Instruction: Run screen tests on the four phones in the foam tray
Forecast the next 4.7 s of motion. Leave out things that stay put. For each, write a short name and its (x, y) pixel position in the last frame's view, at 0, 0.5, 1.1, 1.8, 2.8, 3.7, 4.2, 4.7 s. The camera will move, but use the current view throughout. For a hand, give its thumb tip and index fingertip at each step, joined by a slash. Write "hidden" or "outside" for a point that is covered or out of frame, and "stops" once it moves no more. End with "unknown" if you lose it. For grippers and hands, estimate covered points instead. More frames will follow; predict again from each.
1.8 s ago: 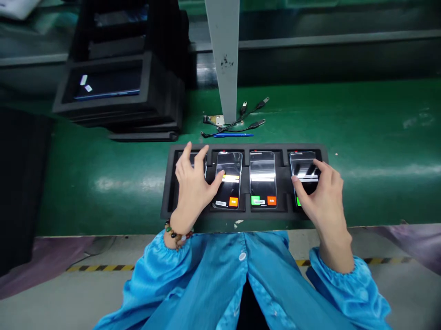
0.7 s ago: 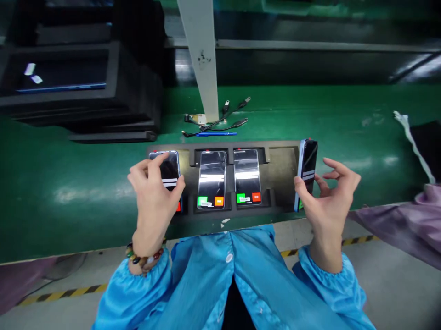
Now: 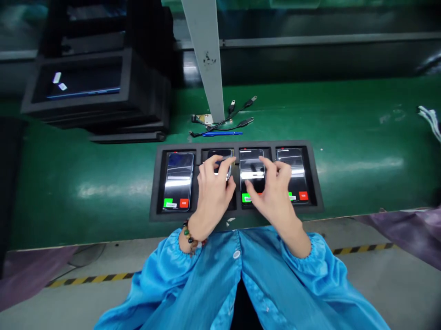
left hand: (229, 178)/(234, 159) (229, 178)/(231, 158) (166, 185)/(148, 170) (169, 198)/(152, 178) (164, 176)/(162, 165) (168, 174)/(164, 160) (194, 165)/(181, 143) (190, 163)/(186, 148)
right hand: (252, 181)/(262, 157) (250, 180)/(258, 153) (298, 213)/(289, 198) (249, 205)/(236, 192) (261, 195)/(247, 184) (315, 173)/(314, 158) (295, 165)/(299, 154) (303, 167)/(299, 163)

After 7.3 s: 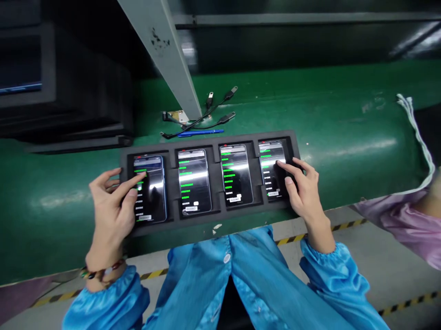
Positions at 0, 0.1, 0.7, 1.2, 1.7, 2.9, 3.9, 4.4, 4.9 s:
left hand: (135, 188)/(142, 174) (135, 189)/(141, 174) (133, 195)/(139, 179) (124, 192)/(129, 176) (124, 195)/(135, 181) (122, 183)/(120, 169) (117, 176)/(122, 167) (122, 174)/(121, 166) unknown
right hand: (287, 179)/(280, 164) (289, 181)/(282, 166) (256, 199)/(242, 187) (252, 205)/(236, 195) (211, 201)/(194, 189) (306, 166)/(305, 153) (306, 162)/(298, 160) (303, 157)/(295, 157) (299, 154)/(292, 155)

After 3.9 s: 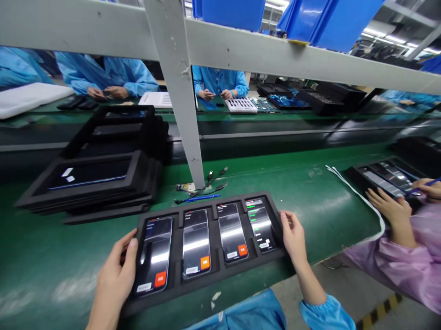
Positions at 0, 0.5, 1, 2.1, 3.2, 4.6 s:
black foam tray: (214, 240) (214, 238) (211, 235) (212, 231) stops
right hand: (283, 214)/(280, 214) (280, 210)/(277, 212) (278, 208)/(275, 210) (241, 245)/(226, 233) (273, 220)/(264, 211) (271, 221)/(262, 212)

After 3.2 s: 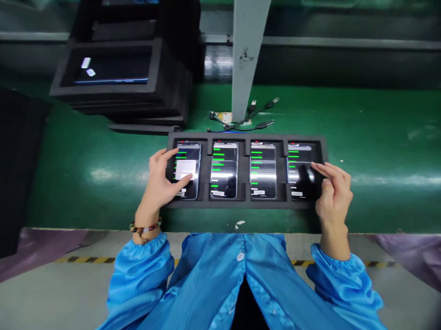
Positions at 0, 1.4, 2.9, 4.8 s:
left hand: (190, 174)/(178, 150) (197, 172)/(202, 162) (179, 160)/(179, 144) (168, 159)/(164, 144)
right hand: (326, 179)/(315, 166) (322, 179)/(312, 166) (285, 191)/(272, 178) (323, 166)/(327, 159)

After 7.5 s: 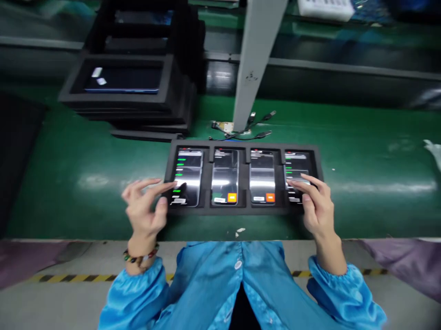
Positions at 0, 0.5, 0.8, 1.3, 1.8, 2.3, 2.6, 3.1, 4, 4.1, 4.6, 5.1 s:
black foam tray: (244, 178) (244, 178) (245, 177) (242, 177) (276, 185) (409, 180) stops
blue-edged smartphone: (187, 178) (187, 178) (187, 178) (187, 178) (226, 202) (410, 228) stops
blue-edged smartphone: (225, 177) (225, 177) (225, 177) (225, 177) (259, 189) (402, 191) stops
blue-edged smartphone: (262, 177) (262, 177) (262, 177) (262, 177) (291, 177) (396, 157) stops
blue-edged smartphone: (299, 177) (299, 177) (299, 177) (299, 177) (324, 168) (390, 129) stops
black foam tray with four phones: (132, 46) (132, 46) (132, 46) (132, 46) (132, 46) hidden hidden hidden (192, 161) (203, 172) (244, 191) (241, 189)
left hand: (164, 197)/(172, 185) (165, 170)/(163, 158) (168, 168)/(166, 161) (174, 176)/(167, 164) (211, 178)/(200, 167) (332, 284)/(328, 258) (270, 206)/(265, 197) unknown
right hand: (303, 195)/(289, 182) (312, 191)/(303, 177) (324, 187)/(325, 174) (322, 189)/(322, 176) (356, 205)/(341, 196) (407, 251)/(377, 235) (370, 220)/(351, 213) (332, 203)/(323, 198) (282, 196)/(275, 179) (297, 199)/(287, 183) (321, 198)/(319, 186) (255, 194)/(265, 177)

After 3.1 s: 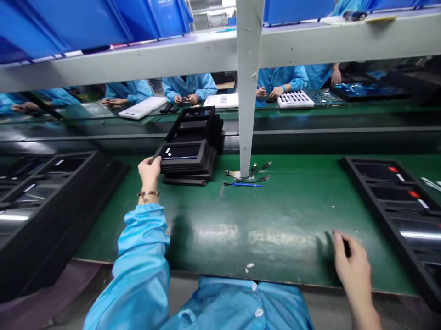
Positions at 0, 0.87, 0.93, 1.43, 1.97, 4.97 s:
black foam tray with four phones: hidden (213, 197) (220, 206) (252, 223) (249, 221) (276, 224)
right hand: (338, 238)/(334, 237) (282, 225)/(278, 213) (297, 229)/(291, 217) (323, 231)/(322, 221) (261, 225)/(269, 211) (333, 227)/(327, 218)

